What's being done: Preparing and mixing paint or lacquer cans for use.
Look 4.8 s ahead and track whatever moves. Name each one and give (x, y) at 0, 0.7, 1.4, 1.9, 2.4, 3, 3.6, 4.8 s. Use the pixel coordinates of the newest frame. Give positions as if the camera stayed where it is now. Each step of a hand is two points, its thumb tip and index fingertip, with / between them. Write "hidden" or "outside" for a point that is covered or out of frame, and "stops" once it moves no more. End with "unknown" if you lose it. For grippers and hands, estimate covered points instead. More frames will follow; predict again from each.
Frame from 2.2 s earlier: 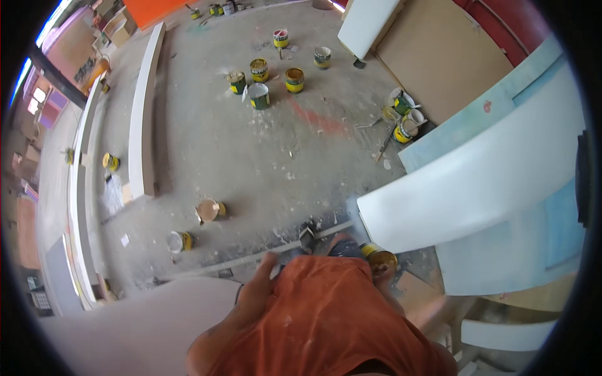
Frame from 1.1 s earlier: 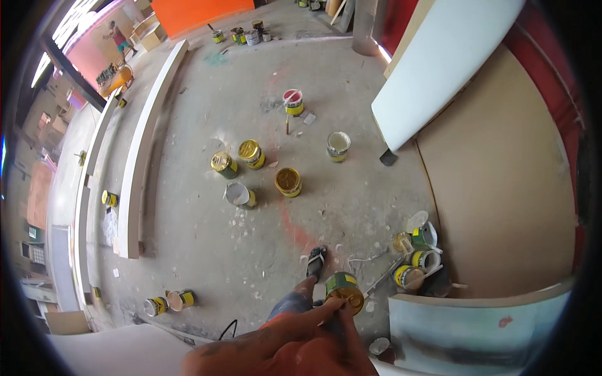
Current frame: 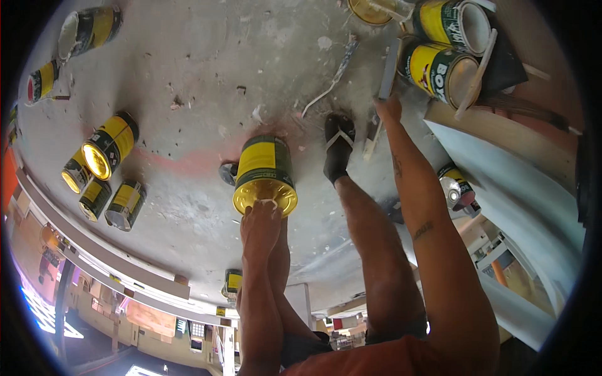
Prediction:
green and yellow paint can with gold lid: (264, 176) (246, 202) (184, 244) (123, 263) (125, 261) (114, 255) (93, 230) (162, 226)
flat wooden stick: (385, 92) (360, 79) (136, 23) hidden hidden hidden (27, 185) (100, 246)
bare paint roller frame: (336, 75) hidden hidden hidden hidden hidden (19, 207) (93, 265)
left hand: (278, 209)/(272, 206) (272, 220)/(267, 216) (190, 244)/(201, 243) (128, 267)/(138, 262) (124, 261)/(135, 257) (113, 258)/(123, 255) (89, 232)/(100, 224) (162, 219)/(173, 213)
right hand: (374, 95)/(390, 97) (352, 98)/(352, 75) (459, 171)/(455, 160) unknown

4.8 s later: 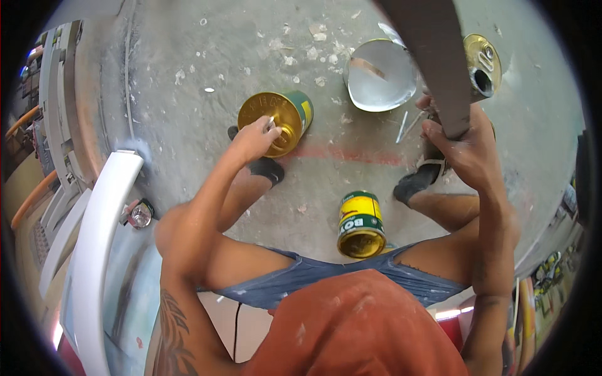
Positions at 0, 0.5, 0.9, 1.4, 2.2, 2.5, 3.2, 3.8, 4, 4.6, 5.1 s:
green and yellow paint can with gold lid: (276, 121) (283, 119) (291, 114) (282, 139) stops
flat wooden stick: (440, 75) (507, 77) (507, 82) (450, 149) (361, 154) (352, 163) (311, 131) (330, 120) (311, 98) (295, 91) (298, 103)
bare paint roller frame: (475, 86) (448, 111) (448, 106) (349, 121) (279, 145) (297, 159) (285, 148) (284, 153) (264, 141) (266, 138) (268, 144)
left hand: (279, 130)/(270, 130) (283, 120)/(278, 122) (297, 117)/(292, 115) (317, 138)/(340, 121) (268, 129)/(281, 126) (292, 140)/(303, 144) (284, 134)/(300, 139) (283, 149)/(293, 165) (267, 150)/(263, 155) (273, 144)/(275, 155) (274, 154)/(272, 162)
right hand: (426, 131)/(430, 91) (461, 110)/(462, 77) (462, 113)/(465, 67) (369, 157)/(382, 100) (338, 182)/(349, 151) (343, 184)/(348, 177) (329, 149)/(326, 129) (334, 133)/(338, 117) (319, 162)/(318, 138) (349, 163)/(348, 143) (342, 146)/(348, 131)

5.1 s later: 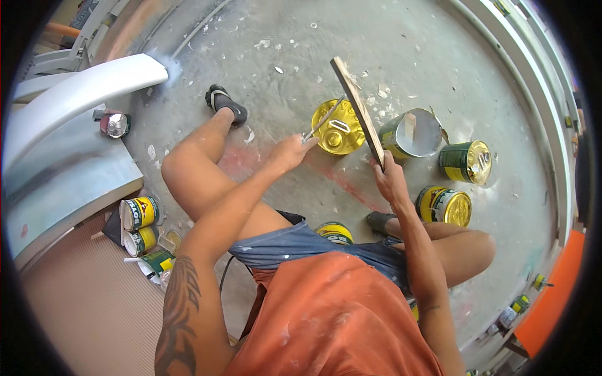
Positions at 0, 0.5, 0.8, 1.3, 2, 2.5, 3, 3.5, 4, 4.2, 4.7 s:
flat wooden stick: (361, 115) (359, 118) (358, 117) (432, 92) (355, 120) (369, 116) (366, 102) (405, 107) (369, 106) (370, 112) (377, 147)
bare paint roller frame: (315, 129) (313, 131) (314, 131) (317, 129) (312, 130) (316, 128) (316, 125) (317, 125) (320, 125) (311, 125) (323, 141)
left hand: (318, 138)/(303, 148) (316, 139)/(301, 147) (315, 139)/(301, 146) (316, 138)/(302, 145) (312, 141)/(299, 149) (315, 138)/(303, 148) (313, 136)/(303, 141) (314, 136)/(303, 141) (319, 135)/(308, 140) (310, 137)/(297, 139) (315, 171)/(323, 154)
right hand: (373, 161)/(380, 155) (371, 164)/(378, 158) (372, 164)/(379, 159) (385, 167)/(397, 151) (372, 167)/(379, 164) (373, 164)/(382, 162) (368, 163)/(378, 159) (377, 162)/(385, 158) (376, 159)/(384, 157) (372, 155)/(381, 158) (372, 162)/(378, 169)

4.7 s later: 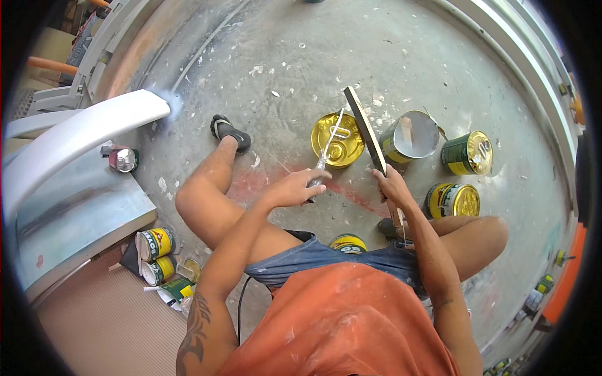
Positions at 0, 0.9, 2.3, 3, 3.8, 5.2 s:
bare paint roller frame: (324, 158) (333, 153) (305, 117) (305, 146) (319, 140) (318, 147)
left hand: (319, 187)/(325, 170) (346, 190)/(334, 184) (288, 108)/(290, 104) (292, 143)/(295, 140) (314, 141)/(323, 151) (316, 148)/(308, 171)

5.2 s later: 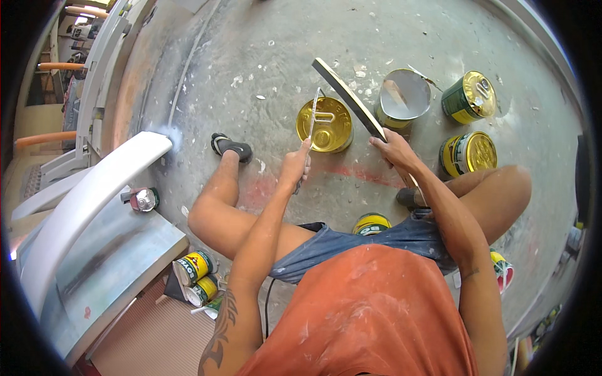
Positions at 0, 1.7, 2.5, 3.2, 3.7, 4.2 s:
flat wooden stick: (367, 120) (358, 93) (354, 100) (351, 99) (345, 107) (344, 94)
left hand: (307, 138)/(307, 163) (311, 142)/(315, 155) (312, 144)/(318, 162) (314, 142)/(316, 157) (316, 143)/(316, 159) (313, 143)/(317, 154)

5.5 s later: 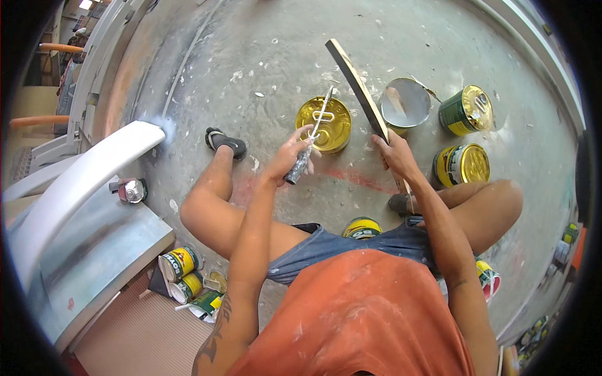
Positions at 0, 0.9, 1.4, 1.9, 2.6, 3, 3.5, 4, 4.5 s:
flat wooden stick: (371, 113) (367, 118) (365, 115) (366, 111) (369, 117) (368, 117) (368, 123) (366, 124) (356, 110)
bare paint roller frame: (311, 138) (312, 105) (313, 115) (310, 83) (312, 80) (333, 127) (308, 121) (319, 134) (325, 147)
left hand: (309, 142)/(311, 128) (320, 111)/(322, 99) (334, 100)/(332, 101) (328, 79)/(329, 91) (330, 81)/(330, 91) (346, 115)/(337, 120) (317, 101)/(318, 109) (331, 115)/(326, 123) (338, 131)/(333, 135)

